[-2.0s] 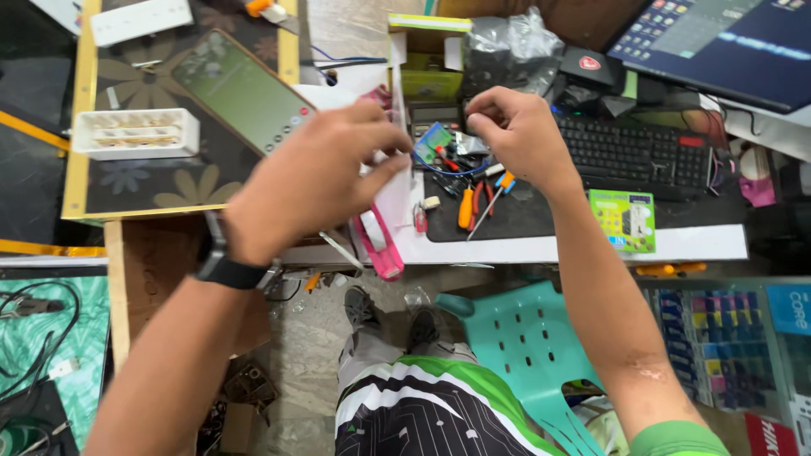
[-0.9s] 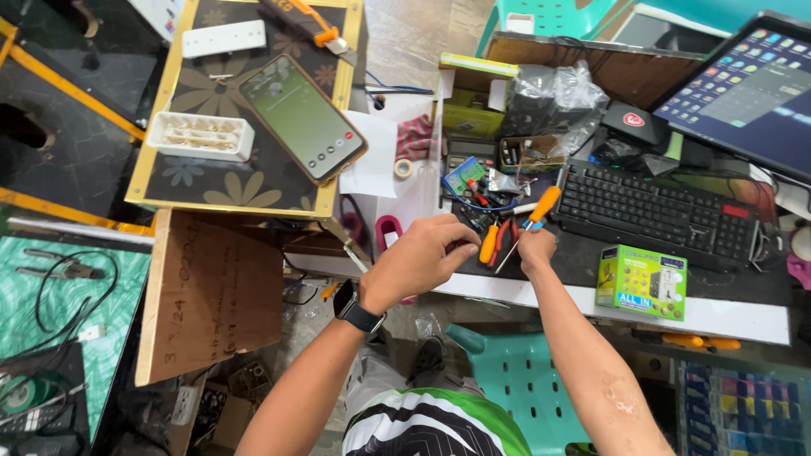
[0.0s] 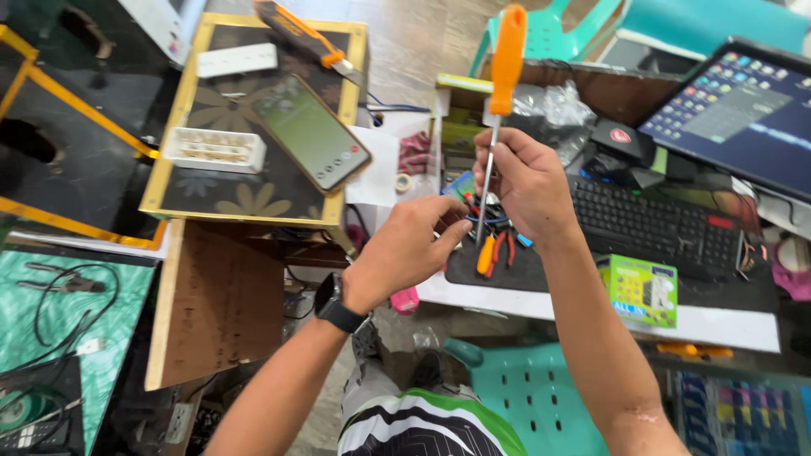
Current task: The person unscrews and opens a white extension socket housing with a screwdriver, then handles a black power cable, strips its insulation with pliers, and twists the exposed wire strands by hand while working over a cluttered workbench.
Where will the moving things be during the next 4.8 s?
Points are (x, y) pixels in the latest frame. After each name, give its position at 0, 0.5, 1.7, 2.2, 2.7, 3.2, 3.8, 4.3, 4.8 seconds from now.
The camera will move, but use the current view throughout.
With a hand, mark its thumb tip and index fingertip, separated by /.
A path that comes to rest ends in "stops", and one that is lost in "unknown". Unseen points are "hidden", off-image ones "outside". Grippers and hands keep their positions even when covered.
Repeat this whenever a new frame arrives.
orange-handled screwdriver: (501, 108) outside outside outside outside outside outside outside outside
white socket housing with brass contacts: (214, 149) hidden (220, 129) stops
left hand: (467, 224)/(466, 215) (246, 118)/(261, 107) (198, 87)/(206, 82) (178, 125)/(184, 115) (180, 134)/(184, 125) (178, 133)/(182, 120) (177, 134)/(185, 120) (179, 134)/(186, 118) (180, 136)/(191, 96)
right hand: (497, 149)/(482, 144) (276, 76)/(277, 63) (165, 29)/(163, 22) (154, 39)/(156, 22) (145, 46)/(146, 26) (138, 45)/(141, 26) (138, 48)/(139, 27) (132, 49)/(141, 24) (140, 54)/(148, 32)

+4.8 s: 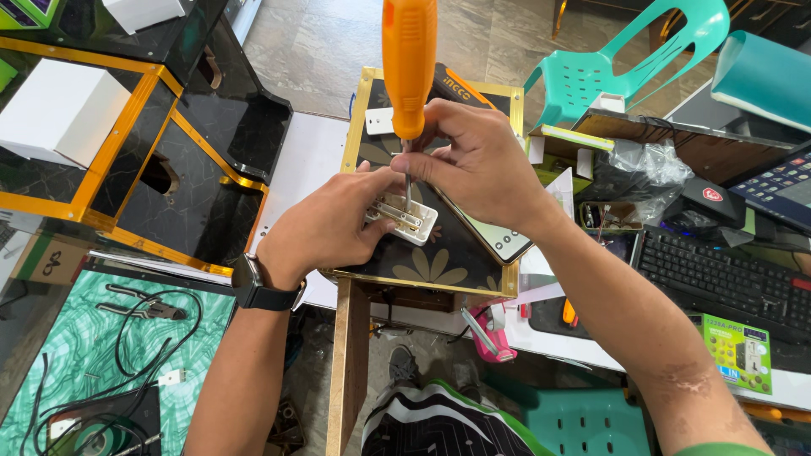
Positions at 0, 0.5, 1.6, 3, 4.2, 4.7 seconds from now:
orange-handled screwdriver: (408, 111) (407, 113) (404, 109) (402, 103) (409, 92) (412, 93)
left hand: (386, 225)/(401, 187) (387, 226)/(399, 195) (413, 188)/(415, 196) (419, 194)/(419, 176) (411, 190)/(422, 172) (407, 184)/(423, 179)
right hand: (398, 162)/(406, 141) (397, 163)/(400, 140) (398, 132)/(400, 91) (416, 157)/(393, 141) (410, 152)/(398, 125) (409, 150)/(396, 122)

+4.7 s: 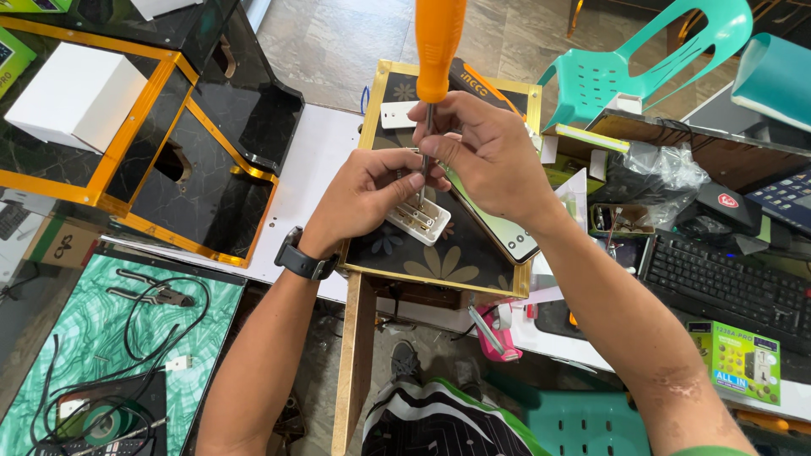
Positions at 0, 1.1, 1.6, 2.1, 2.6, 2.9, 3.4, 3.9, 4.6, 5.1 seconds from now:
orange-handled screwdriver: (433, 86) (432, 93) (429, 87) (421, 88) (478, 37) (509, 17) (513, 29) (493, 36) (428, 98) (421, 112)
left hand: (422, 180)/(439, 175) (437, 192)/(417, 183) (431, 189)/(438, 150) (433, 185)/(433, 166) (412, 145)/(422, 124) (409, 154)/(412, 136) (403, 151)/(412, 135) (364, 164)/(369, 150) (402, 195)/(410, 180) (413, 206)/(417, 198)
right hand: (427, 144)/(415, 115) (411, 165)/(415, 139) (425, 153)/(408, 116) (428, 150)/(410, 125) (453, 100)/(447, 68) (468, 71)/(471, 39) (480, 81)/(480, 52) (465, 93)/(462, 67) (420, 154)/(410, 132) (416, 167)/(406, 149)

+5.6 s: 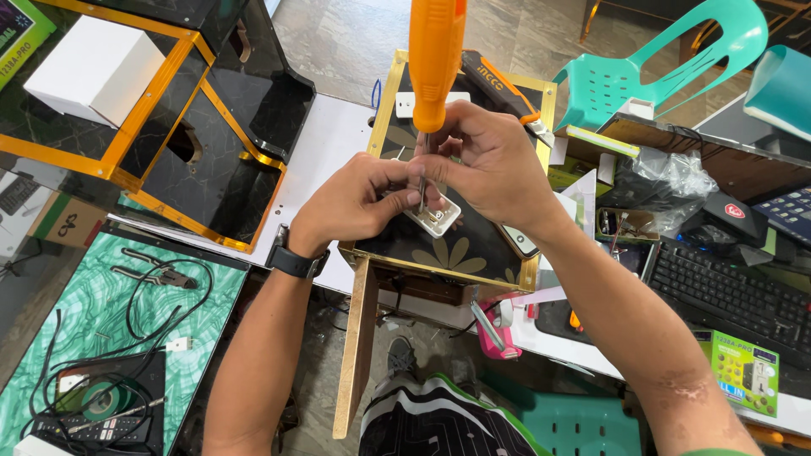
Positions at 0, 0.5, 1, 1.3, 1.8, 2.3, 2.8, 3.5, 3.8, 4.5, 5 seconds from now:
orange-handled screwdriver: (430, 105) (421, 113) (441, 105) (430, 102) (447, 99) (434, 92) (432, 94) (438, 92) (467, 73) (554, 7) (523, 32)
white socket housing with brass contacts: (430, 210) (432, 205) (435, 206) (435, 205) (435, 209) (433, 206) (433, 207) (440, 207) (445, 205) (422, 194) (422, 194)
left hand: (419, 197)/(432, 197) (419, 193)/(429, 189) (428, 197)/(438, 174) (428, 196)/(435, 189) (437, 199)/(435, 186) (435, 196)/(417, 190) (442, 204)/(418, 190) (441, 195)/(445, 179) (447, 191)/(433, 176) (422, 138)/(426, 121) (416, 124)/(422, 113)
right hand: (418, 165)/(423, 144) (420, 163)/(418, 158) (419, 169)/(418, 155) (426, 167)/(420, 147) (426, 164)/(419, 145) (419, 155)/(417, 135) (415, 166)/(407, 139) (433, 158)/(426, 133) (449, 127)/(441, 115) (512, 42)/(508, 33) (490, 70)/(486, 58)

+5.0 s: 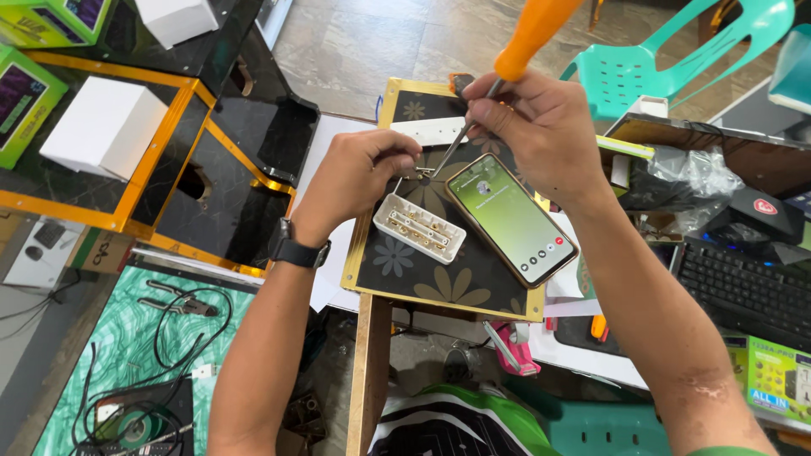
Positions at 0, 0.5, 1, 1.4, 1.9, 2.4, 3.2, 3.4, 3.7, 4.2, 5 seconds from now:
orange-handled screwdriver: (508, 68) (427, 94) (418, 104) (404, 109) (403, 110) (396, 116) (400, 107) (409, 104) (426, 89) (491, 33) (499, 45)
left hand: (410, 160)/(415, 149) (402, 198)/(409, 174) (413, 200)/(419, 179) (412, 197)/(413, 185) (418, 201)/(413, 177) (424, 205)/(414, 195) (421, 194)/(420, 177) (430, 199)/(411, 191) (424, 184)/(417, 175) (418, 176)/(419, 157) (401, 170)/(405, 151)
right hand: (478, 108)/(472, 95) (414, 143)/(406, 130) (409, 154)/(399, 139) (397, 162)/(405, 145) (408, 156)/(392, 146) (404, 167)/(395, 161) (408, 159)/(388, 136) (402, 164)/(395, 144) (418, 144)/(406, 124) (458, 81)/(454, 58) (468, 89)/(468, 70)

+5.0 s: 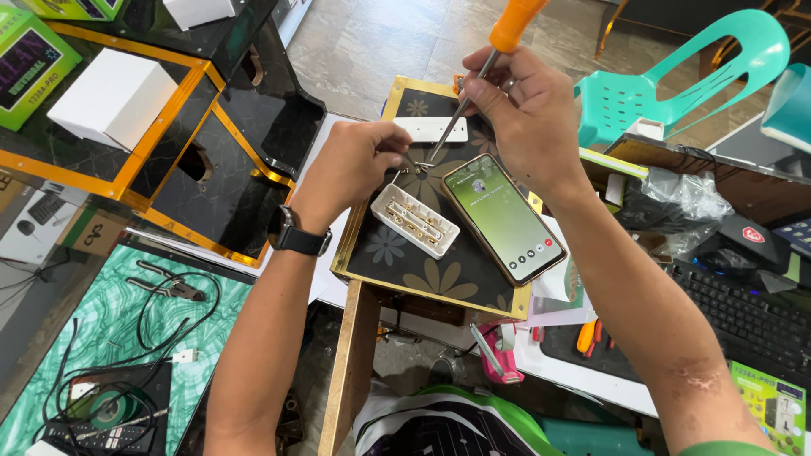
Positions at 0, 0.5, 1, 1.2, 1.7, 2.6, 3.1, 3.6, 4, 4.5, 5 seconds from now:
orange-handled screwdriver: (501, 44) (481, 59) (441, 85) (417, 100) (412, 106) (418, 120) (404, 122) (414, 116) (404, 108) (409, 114) (384, 107)
left hand: (399, 161)/(405, 143) (403, 169)/(404, 153) (402, 186)/(410, 169) (399, 201)/(407, 183) (402, 206)/(400, 200) (402, 208)/(398, 199) (401, 211)/(392, 199) (410, 212)/(388, 205) (402, 201)/(406, 198) (407, 203)/(409, 182) (412, 205)/(402, 184)
right hand: (469, 84)/(470, 66) (454, 104)/(450, 85) (426, 137)/(418, 116) (407, 152)/(399, 131) (402, 159)/(394, 141) (392, 172)/(397, 161) (392, 169)/(384, 161) (392, 140)/(399, 77) (398, 140)/(390, 65) (388, 170)/(378, 113) (383, 184)/(374, 153)

